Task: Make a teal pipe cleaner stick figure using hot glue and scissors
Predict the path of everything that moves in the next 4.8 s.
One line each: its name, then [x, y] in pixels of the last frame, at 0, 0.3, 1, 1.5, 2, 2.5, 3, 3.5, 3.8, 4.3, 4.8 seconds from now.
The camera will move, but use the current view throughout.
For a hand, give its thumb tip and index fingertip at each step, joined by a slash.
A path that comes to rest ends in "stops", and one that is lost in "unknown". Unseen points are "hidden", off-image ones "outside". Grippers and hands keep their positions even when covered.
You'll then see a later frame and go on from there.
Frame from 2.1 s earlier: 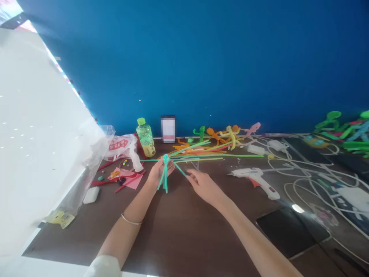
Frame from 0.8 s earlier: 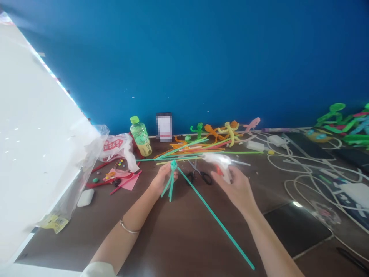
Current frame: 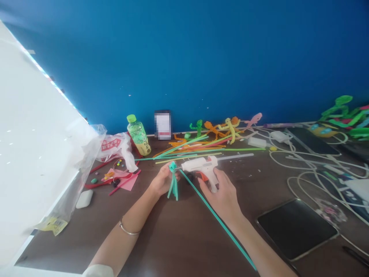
white hot glue gun: [205, 165] [204, 166] [204, 166] [204, 166] [208, 165] [227, 160] [249, 170] stops
teal pipe cleaner stick figure: [174, 176] [174, 176] [174, 177] [174, 176] [174, 175] [171, 174] [167, 171] [168, 173] [170, 174] stops
long teal pipe cleaner: [218, 219] [218, 219] [218, 219] [218, 219] [218, 219] [218, 219] [187, 179] [222, 188] [219, 193] [217, 195] [219, 196]
left hand: [170, 168]/[173, 163] [170, 168]/[173, 163] [170, 168]/[174, 163] [170, 168]/[174, 164] [170, 167]/[173, 162] [167, 164]/[170, 159] [163, 159]/[166, 157] [166, 162]/[169, 160] [168, 164]/[173, 160] [169, 164]/[174, 161] [171, 163]/[176, 161]
right hand: [201, 178]/[209, 169] [202, 179]/[208, 169] [203, 178]/[207, 170] [204, 179]/[208, 169] [206, 178]/[212, 169] [221, 169]/[228, 165] [185, 177]/[188, 174] [191, 167]/[185, 162] [186, 171]/[182, 169] [184, 172]/[182, 173] [185, 172]/[183, 174]

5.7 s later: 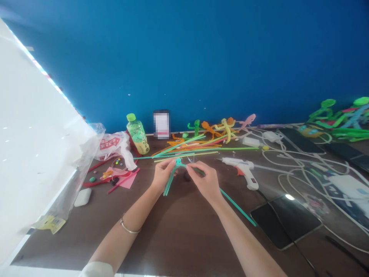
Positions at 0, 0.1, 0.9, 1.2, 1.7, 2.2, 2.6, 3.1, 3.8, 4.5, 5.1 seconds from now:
teal pipe cleaner stick figure: [174, 172] [174, 172] [177, 174] [178, 175] [178, 176] [179, 177] [179, 176] [179, 177] [178, 176] [171, 170] [165, 168]
long teal pipe cleaner: [221, 191] [222, 191] [223, 194] [224, 194] [224, 195] [228, 198] [228, 199] [228, 200] [227, 199] [224, 200] [226, 197]
left hand: [175, 161]/[178, 161] [176, 160]/[179, 161] [181, 164]/[181, 162] [182, 165]/[182, 162] [182, 165]/[183, 163] [184, 167]/[184, 164] [184, 167]/[184, 164] [184, 167]/[185, 165] [183, 165]/[183, 163] [173, 158]/[175, 159] [166, 153]/[168, 157]
right hand: [188, 167]/[186, 168] [189, 166]/[186, 168] [186, 169]/[185, 170] [187, 169]/[186, 170] [188, 170]/[186, 170] [186, 171]/[188, 172] [187, 171]/[188, 172] [188, 171]/[188, 171] [193, 168]/[189, 166] [200, 168]/[194, 166] [200, 164]/[196, 162]

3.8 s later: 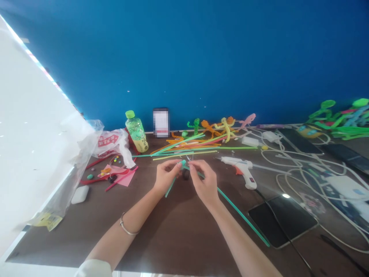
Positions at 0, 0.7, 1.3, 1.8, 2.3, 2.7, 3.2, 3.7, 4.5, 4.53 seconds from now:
teal pipe cleaner stick figure: [177, 174] [169, 169] [164, 166] [171, 170] [176, 175] stops
long teal pipe cleaner: [226, 198] [223, 199] [225, 196] [218, 174] [221, 175] [222, 175] stops
left hand: [182, 164]/[182, 161] [172, 156]/[174, 157] [165, 151]/[167, 155] [174, 157]/[176, 158] [181, 163]/[182, 162] [182, 164]/[182, 161] [181, 164]/[181, 163] [182, 164]/[182, 163] stops
right hand: [192, 166]/[188, 164] [199, 166]/[193, 164] [199, 162]/[195, 160] [186, 171]/[184, 164] [189, 169]/[185, 166] stops

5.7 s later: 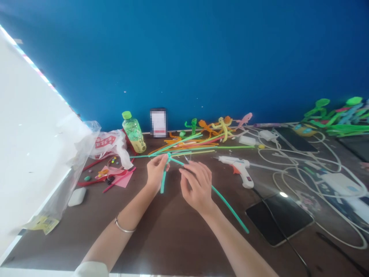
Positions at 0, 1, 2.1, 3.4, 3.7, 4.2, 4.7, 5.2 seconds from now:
teal pipe cleaner stick figure: [165, 169] [175, 176] [175, 174] [173, 176] [175, 174] [182, 165] stops
long teal pipe cleaner: [214, 189] [228, 194] [230, 190] [223, 185] [224, 185] [227, 182] [227, 183] [226, 186]
left hand: [168, 155]/[169, 157] [177, 162]/[180, 163] [181, 167]/[182, 166] [177, 163]/[177, 172] [178, 165]/[181, 169] [182, 170]/[183, 163] [180, 170]/[182, 163] [181, 169]/[180, 163]
right hand: [185, 175]/[180, 171] [188, 171]/[181, 167] [190, 166]/[188, 164] [187, 170]/[182, 169] [187, 170]/[183, 167] [186, 170]/[186, 170] stops

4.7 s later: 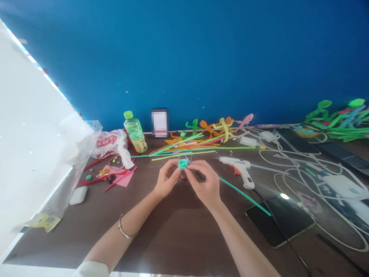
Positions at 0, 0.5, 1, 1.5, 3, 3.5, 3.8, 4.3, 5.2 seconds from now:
teal pipe cleaner stick figure: [182, 165] [182, 165] [182, 166] [183, 166] [177, 179] [183, 165] [180, 163] [179, 169] [180, 164]
long teal pipe cleaner: [228, 183] [226, 186] [225, 186] [225, 183] [230, 191] [228, 191] [227, 191] [231, 191] [231, 191]
left hand: [181, 170]/[183, 163] [181, 169]/[181, 163] [182, 169]/[181, 163] [183, 170]/[181, 164] [179, 164]/[184, 176] [183, 170]/[185, 170] [179, 166]/[181, 171] [181, 168]/[184, 172] [179, 167]/[179, 157]

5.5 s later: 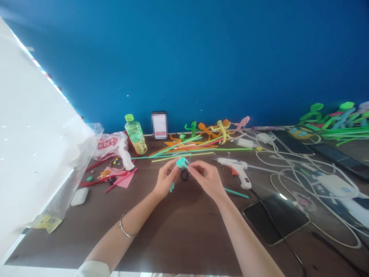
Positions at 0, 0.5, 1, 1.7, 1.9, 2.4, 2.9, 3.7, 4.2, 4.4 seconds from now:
teal pipe cleaner stick figure: [179, 166] [178, 172] [178, 173] [179, 174] [179, 172] [179, 170] [175, 174] [175, 179] stops
left hand: [178, 167]/[180, 160] [179, 169]/[183, 169] [179, 169]/[182, 170] [181, 168]/[182, 170] [181, 168]/[181, 165] [181, 169]/[184, 168] [176, 164]/[179, 173] [178, 167]/[179, 179] [179, 169]/[183, 170] [183, 174]/[182, 165]
right hand: [188, 168]/[189, 169] [188, 168]/[189, 169] [187, 170]/[189, 172] [186, 170]/[188, 166] [184, 172]/[186, 167] [183, 173]/[184, 167] [184, 172]/[185, 172] [185, 175]/[179, 167] [186, 175]/[183, 169] [186, 174]/[184, 169]

